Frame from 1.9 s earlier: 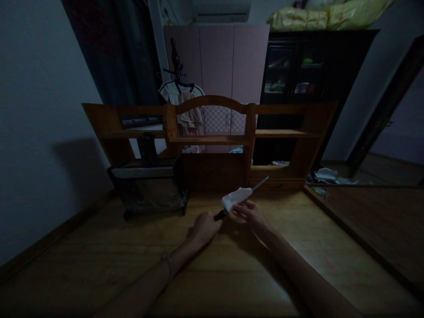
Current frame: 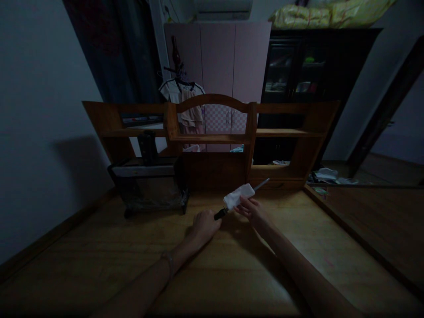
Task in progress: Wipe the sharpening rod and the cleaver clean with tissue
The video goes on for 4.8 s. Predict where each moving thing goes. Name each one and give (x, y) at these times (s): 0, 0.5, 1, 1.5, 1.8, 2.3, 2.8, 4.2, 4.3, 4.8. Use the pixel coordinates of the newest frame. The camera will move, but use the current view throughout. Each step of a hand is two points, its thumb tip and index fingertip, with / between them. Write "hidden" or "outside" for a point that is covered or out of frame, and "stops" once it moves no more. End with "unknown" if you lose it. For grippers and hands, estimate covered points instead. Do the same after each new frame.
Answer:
right hand: (242, 198)/(240, 201) (243, 197)/(242, 201) (238, 210)/(237, 200) (238, 204)/(237, 202) (239, 203)/(238, 200) (242, 200)/(242, 197) (252, 191)/(247, 188) (253, 193)/(252, 192) (253, 192)/(251, 192) (249, 193)/(246, 196)

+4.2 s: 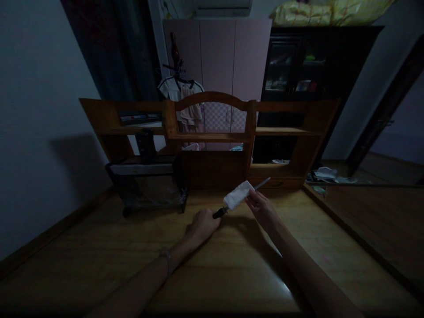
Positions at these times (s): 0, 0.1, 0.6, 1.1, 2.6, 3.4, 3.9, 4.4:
white tissue: (238, 194) (239, 194) (238, 195) (238, 194) (237, 194) (237, 196) (239, 196) (264, 180)
right hand: (251, 192)/(251, 191) (252, 191)/(250, 190) (248, 192)/(244, 195) (245, 196)/(244, 191) (245, 194)/(240, 196) (234, 203)/(233, 202) (235, 202)/(235, 203) (258, 188)/(259, 188)

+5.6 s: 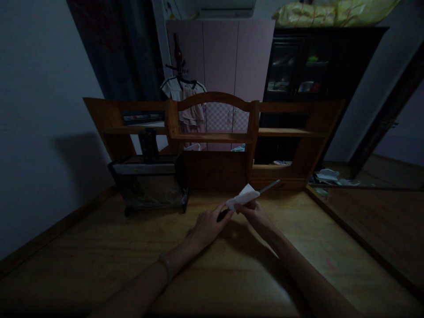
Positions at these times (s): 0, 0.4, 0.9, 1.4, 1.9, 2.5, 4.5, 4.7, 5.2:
sharpening rod with black handle: (244, 201) (246, 201) (245, 202) (243, 202) (242, 202) (245, 207) (228, 196) (228, 194) (243, 199)
white tissue: (243, 197) (247, 197) (245, 199) (242, 198) (241, 199) (243, 203) (228, 190) (228, 190) (242, 195)
left hand: (231, 213)/(229, 205) (232, 216)/(231, 207) (230, 212)/(229, 210) (228, 210)/(228, 210) (229, 210)/(230, 211) (229, 215)/(230, 214) (218, 201)/(221, 208) (218, 201)/(221, 209) (234, 215)/(232, 203)
right hand: (238, 206)/(238, 204) (238, 209)/(237, 206) (236, 210)/(235, 208) (235, 209)/(233, 205) (233, 211)/(234, 209) (242, 199)/(240, 197) (262, 223)/(255, 216) (240, 199)/(242, 209) (240, 202)/(238, 202)

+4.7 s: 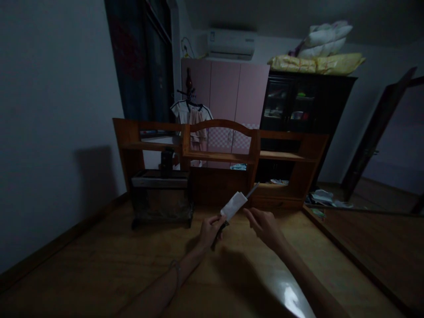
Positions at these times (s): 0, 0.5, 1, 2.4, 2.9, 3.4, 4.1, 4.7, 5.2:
sharpening rod with black handle: (233, 210) (247, 215) (245, 220) (243, 221) (242, 214) (235, 203) (233, 205) (231, 201) (232, 201)
white tissue: (234, 206) (246, 211) (247, 212) (259, 206) (286, 199) (238, 217) (238, 220) (242, 217) (244, 215)
left hand: (225, 216)/(226, 224) (240, 231)/(237, 219) (228, 233)/(229, 238) (226, 231)/(226, 234) (233, 233)/(227, 239) (231, 222)/(223, 231) (231, 225)/(227, 232) (234, 223)/(235, 223) (234, 221)/(233, 226)
right hand: (248, 214)/(249, 224) (245, 218)/(242, 218) (246, 218)/(244, 219) (257, 211)/(256, 213) (284, 203)/(280, 205) (244, 223)/(238, 218) (239, 227)/(235, 225) unknown

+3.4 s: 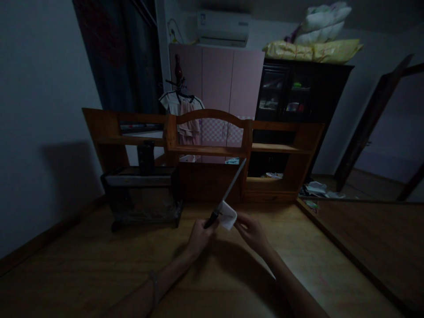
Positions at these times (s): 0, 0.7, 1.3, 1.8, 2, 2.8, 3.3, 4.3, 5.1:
sharpening rod with black handle: (225, 200) (223, 202) (220, 198) (221, 198) (218, 196) (217, 205) (219, 213) (214, 222) (214, 225)
white tissue: (227, 216) (227, 218) (231, 215) (234, 213) (238, 213) (229, 219) (224, 220) (226, 233) (226, 247)
left hand: (220, 221)/(211, 231) (221, 223)/(216, 231) (223, 223)/(224, 221) (222, 220)/(222, 225) (221, 219)/(220, 223) (229, 236)/(231, 234) (227, 241)/(228, 237) (211, 215)/(213, 215) (214, 218)/(212, 217)
right hand: (234, 222)/(227, 216) (228, 226)/(224, 224) unknown

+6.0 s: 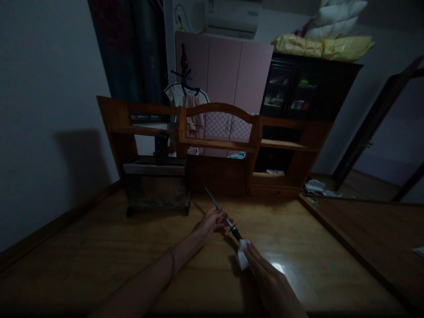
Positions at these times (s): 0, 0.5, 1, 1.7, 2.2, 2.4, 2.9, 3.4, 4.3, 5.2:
white tissue: (244, 254) (239, 232) (240, 239) (240, 236) (247, 257) (251, 265) (237, 238) (246, 262) (242, 253) (250, 277)
left hand: (227, 211)/(224, 212) (228, 208)/(226, 209) (228, 208)/(225, 209) (228, 208)/(225, 209) (228, 208)/(226, 209) (228, 207)/(226, 208) (228, 208)/(227, 208) (228, 209)/(227, 209) (228, 208)/(229, 204) (229, 209)/(229, 203)
right hand: (265, 276)/(245, 248) (252, 249)/(242, 226) (260, 265)/(241, 237) (254, 255)/(235, 230) (265, 278)/(245, 253) (269, 283)/(248, 256) (254, 258)/(233, 234) (269, 286)/(244, 257) (262, 277)/(239, 247) (271, 302)/(250, 271)

